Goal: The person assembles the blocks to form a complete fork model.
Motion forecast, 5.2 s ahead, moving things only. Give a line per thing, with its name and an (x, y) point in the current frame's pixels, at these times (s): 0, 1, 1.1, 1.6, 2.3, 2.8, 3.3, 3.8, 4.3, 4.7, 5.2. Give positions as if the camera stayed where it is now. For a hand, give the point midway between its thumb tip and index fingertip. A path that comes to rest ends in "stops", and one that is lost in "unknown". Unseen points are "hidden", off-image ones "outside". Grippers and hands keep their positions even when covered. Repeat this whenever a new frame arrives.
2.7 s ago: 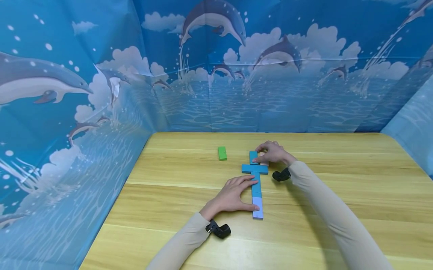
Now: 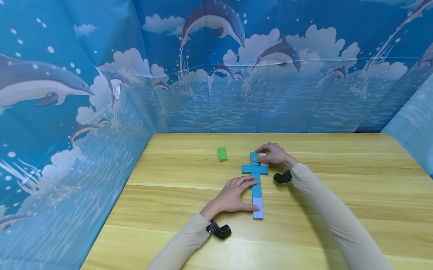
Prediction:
right hand: (262, 155) (261, 155) (261, 154) (265, 153) (265, 170) unknown

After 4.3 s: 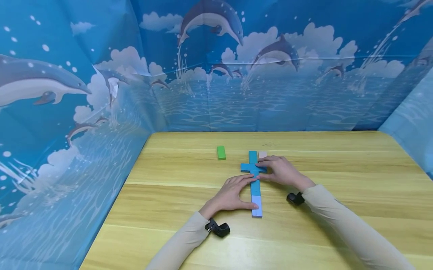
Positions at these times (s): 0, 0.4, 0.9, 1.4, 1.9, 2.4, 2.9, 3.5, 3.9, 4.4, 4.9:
green block: (221, 152) (221, 152) (221, 152) (221, 152) (221, 152) (221, 152) (221, 152) (221, 152) (222, 153) (228, 153) (237, 154)

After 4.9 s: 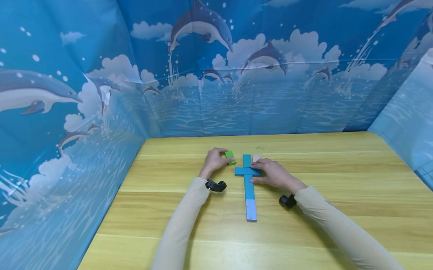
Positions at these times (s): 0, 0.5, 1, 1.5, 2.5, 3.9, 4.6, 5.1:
left hand: (238, 154) (243, 156) (244, 157) (245, 158) (247, 158) (243, 154) stops

